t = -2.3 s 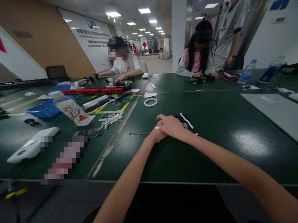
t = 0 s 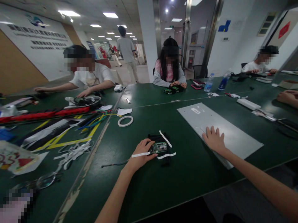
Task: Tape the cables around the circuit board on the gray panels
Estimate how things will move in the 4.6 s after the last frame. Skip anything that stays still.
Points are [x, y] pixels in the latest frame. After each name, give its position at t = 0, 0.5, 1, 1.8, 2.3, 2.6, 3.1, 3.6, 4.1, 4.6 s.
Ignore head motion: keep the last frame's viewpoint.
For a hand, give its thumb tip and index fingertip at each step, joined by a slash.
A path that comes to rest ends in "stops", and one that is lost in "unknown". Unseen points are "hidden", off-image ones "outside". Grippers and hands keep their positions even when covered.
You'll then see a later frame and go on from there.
gray flat panel: [216, 130] [201, 133] [190, 137] [168, 145] [169, 146] [169, 145] [166, 147] stops
circuit board on black bracket with cables: [159, 147] [159, 147] [157, 144] [163, 142] [172, 142] [171, 142] [169, 141] stops
white tape strip: [141, 154] [140, 155] [136, 155] [142, 151] [157, 147] [156, 149] [155, 149] [154, 152] [153, 151] [152, 149]
left hand: [155, 154]/[156, 143] [155, 155]/[155, 144] [153, 152]/[153, 141] [159, 150]/[158, 138] [170, 149]/[169, 138] [169, 149]/[168, 138] [167, 150]/[166, 139] [166, 149]/[165, 138] stops
right hand: [204, 135]/[208, 129] [193, 138]/[196, 130] [185, 148]/[185, 137] [184, 154]/[176, 148] [198, 140]/[193, 133] [196, 138]/[190, 132] [193, 137]/[187, 131] [177, 135]/[173, 129] [173, 137]/[169, 129] [177, 134]/[172, 128]

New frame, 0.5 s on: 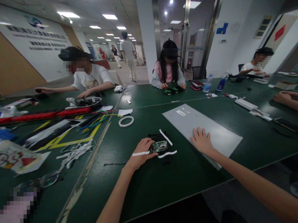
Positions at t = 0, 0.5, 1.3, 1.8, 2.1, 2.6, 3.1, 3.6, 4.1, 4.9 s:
gray flat panel: [200, 132] [190, 136] [169, 144] [170, 145] [169, 144] [166, 146] stops
circuit board on black bracket with cables: [159, 146] [158, 143] [164, 141] [172, 141] stops
white tape strip: [141, 154] [137, 154] [144, 150] [158, 146] [157, 147] [156, 148] [155, 150] [154, 150] [153, 148] [165, 137]
left hand: [156, 153]/[156, 143] [154, 151]/[154, 140] [160, 148]/[159, 137] [170, 148]/[170, 137] [170, 148]/[169, 137] [168, 148]/[167, 138] [167, 148]/[165, 137] [166, 147]/[165, 138] [165, 147]/[164, 137] [170, 134]/[171, 130]
right hand: [193, 137]/[195, 130] [185, 146]/[185, 136] [184, 152]/[177, 146] [197, 139]/[192, 132] [195, 137]/[190, 131] [193, 136]/[187, 131] [178, 134]/[173, 128] [173, 136]/[170, 129] [177, 133]/[172, 128] [177, 134]/[172, 132]

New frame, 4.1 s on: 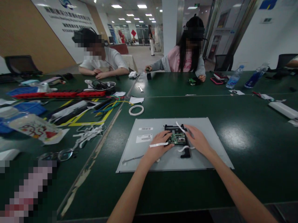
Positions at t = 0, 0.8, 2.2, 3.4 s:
white tape strip: [159, 144] [174, 133] [174, 133] hidden
left hand: [172, 145]/[173, 135] [179, 131]/[182, 127] [180, 131]/[185, 132] unknown
right hand: [188, 133]/[183, 125] [188, 133]/[182, 129] [191, 136]/[189, 137] [196, 143]/[191, 142]

